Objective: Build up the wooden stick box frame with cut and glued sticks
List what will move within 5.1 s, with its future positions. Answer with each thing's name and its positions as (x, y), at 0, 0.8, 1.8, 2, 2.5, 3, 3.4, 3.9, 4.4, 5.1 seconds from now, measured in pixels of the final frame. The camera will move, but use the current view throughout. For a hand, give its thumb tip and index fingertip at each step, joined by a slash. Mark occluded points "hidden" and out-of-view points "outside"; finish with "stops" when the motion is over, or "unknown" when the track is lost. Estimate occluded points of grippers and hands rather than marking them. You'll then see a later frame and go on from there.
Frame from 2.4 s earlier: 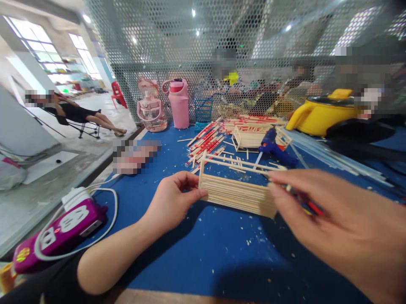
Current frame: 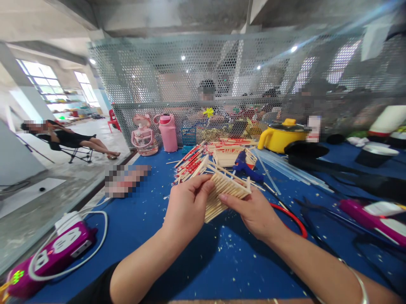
wooden stick box frame: (222, 191) (227, 196) (229, 202) (229, 202) (229, 203) (225, 203) (224, 205) (220, 209) (214, 212) (221, 202)
left hand: (213, 182)/(217, 177) (215, 202)/(207, 184) (225, 222)/(215, 186) (227, 223)/(217, 188) (227, 225)/(215, 187) (225, 217)/(214, 184) (221, 207)/(202, 177) (218, 200)/(196, 171) (214, 187)/(190, 163) (208, 185)/(189, 159)
right hand: (218, 197)/(215, 181) (233, 178)/(230, 170) (228, 185)/(227, 175) (228, 185)/(227, 175) (228, 186)/(227, 176) (227, 186)/(227, 175) (227, 186)/(227, 174) (223, 189)/(226, 174) (218, 194)/(221, 177) (225, 185)/(227, 169)

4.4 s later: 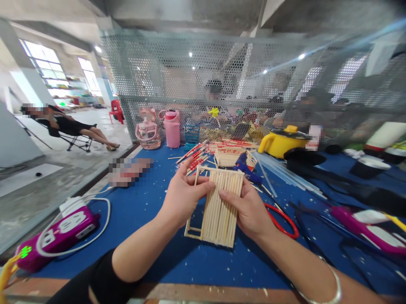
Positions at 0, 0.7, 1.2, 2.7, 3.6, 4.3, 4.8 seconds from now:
wooden stick box frame: (215, 206) (223, 198) (219, 198) (213, 202) (195, 201) (220, 215) (216, 219)
left hand: (217, 183)/(194, 159) (212, 180)/(195, 155) (199, 183)/(201, 178) (197, 209)/(195, 196) (166, 193)/(169, 194) (183, 181)/(186, 172) (203, 187)/(193, 158)
right hand: (221, 189)/(224, 175) (227, 182)/(230, 168) (223, 182)/(218, 179) (214, 192)/(215, 192) (259, 223)/(253, 205) (218, 188)/(233, 190) (180, 192)/(197, 200)

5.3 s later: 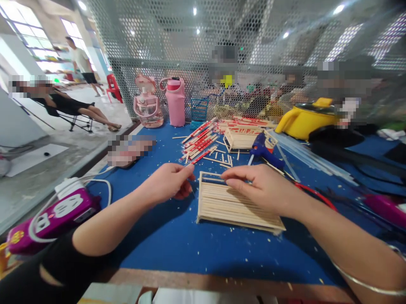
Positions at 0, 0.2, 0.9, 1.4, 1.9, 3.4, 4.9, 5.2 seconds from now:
wooden stick box frame: (236, 203) (236, 203) (236, 204) (222, 183) (224, 176) (226, 175) (224, 186) (226, 188)
left hand: (197, 162)/(194, 179) (206, 175)/(204, 191) (211, 182)/(204, 190) (196, 164)/(192, 169) (195, 165)/(194, 167) (200, 168)/(198, 167) (192, 183)/(193, 186) (191, 184)/(193, 188)
right hand: (227, 178)/(220, 179) (224, 183)/(211, 183) (228, 183)/(211, 182) (259, 172)/(256, 179) (254, 174)/(252, 168) (256, 164)/(254, 168) (257, 186)/(254, 186) (257, 188)/(255, 187)

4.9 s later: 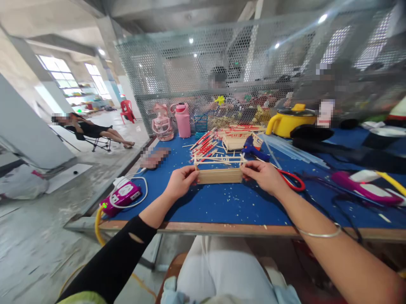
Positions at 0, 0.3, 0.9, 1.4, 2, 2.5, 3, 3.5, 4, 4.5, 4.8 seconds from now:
left hand: (200, 171)/(201, 175) (199, 172)/(201, 176) (199, 174)/(199, 179) (198, 173)/(200, 170) (201, 178)/(200, 169) (200, 172)/(198, 166) (198, 167)/(196, 166) (228, 167)/(230, 164) (224, 168)/(225, 168) (204, 158)/(212, 150) (179, 157)/(180, 157)
right hand: (240, 168)/(241, 171) (240, 170)/(241, 172) (245, 166)/(242, 166) (245, 176)/(242, 167) (238, 178)/(237, 172) (237, 177)/(240, 177) (237, 175)/(240, 178) (236, 174)/(235, 175) (236, 175)/(232, 174) (237, 172)/(240, 178) (236, 173)/(238, 177)

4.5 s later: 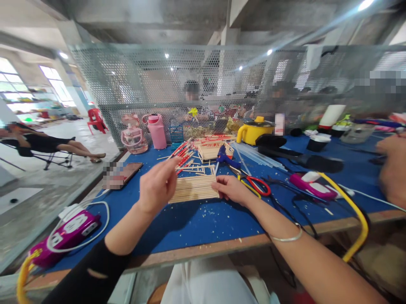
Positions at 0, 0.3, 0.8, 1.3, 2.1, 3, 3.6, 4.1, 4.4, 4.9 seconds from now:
wooden stick box frame: (192, 185) (193, 184) (190, 176) (192, 178) stops
left hand: (174, 172)/(182, 163) (148, 172)/(150, 172) (162, 160)/(166, 163) (173, 173)/(175, 174) (173, 176)/(175, 177) (174, 176)/(178, 176) (174, 178)/(177, 177) (172, 174)/(174, 177) (174, 176)/(175, 179) (171, 173)/(174, 175)
right hand: (210, 183)/(214, 188) (209, 183)/(212, 187) (204, 173)/(213, 178) (206, 175)/(209, 177) (208, 175)/(209, 172) (209, 169)/(212, 172) (209, 169)/(213, 174) (211, 168)/(210, 171) stops

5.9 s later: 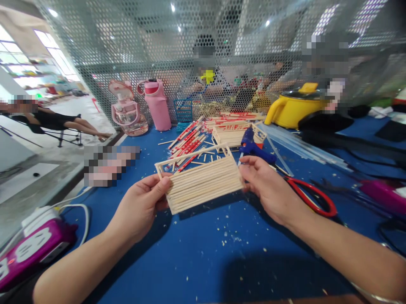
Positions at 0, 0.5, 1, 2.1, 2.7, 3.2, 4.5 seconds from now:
wooden stick box frame: (200, 180) (227, 163) (238, 168) (249, 172) (243, 153) (228, 166) (201, 167)
left hand: (174, 178)/(178, 178) (183, 178)/(176, 177) (221, 171)/(225, 162) (252, 168)/(260, 173) (204, 179)/(198, 147) (184, 168)/(179, 158) (171, 163)/(167, 161)
right hand: (238, 165)/(238, 163) (236, 181)/(229, 163) (236, 184)/(230, 170) (230, 193)/(222, 176) (250, 169)/(242, 158) (236, 179)/(227, 161) (268, 151)/(261, 151)

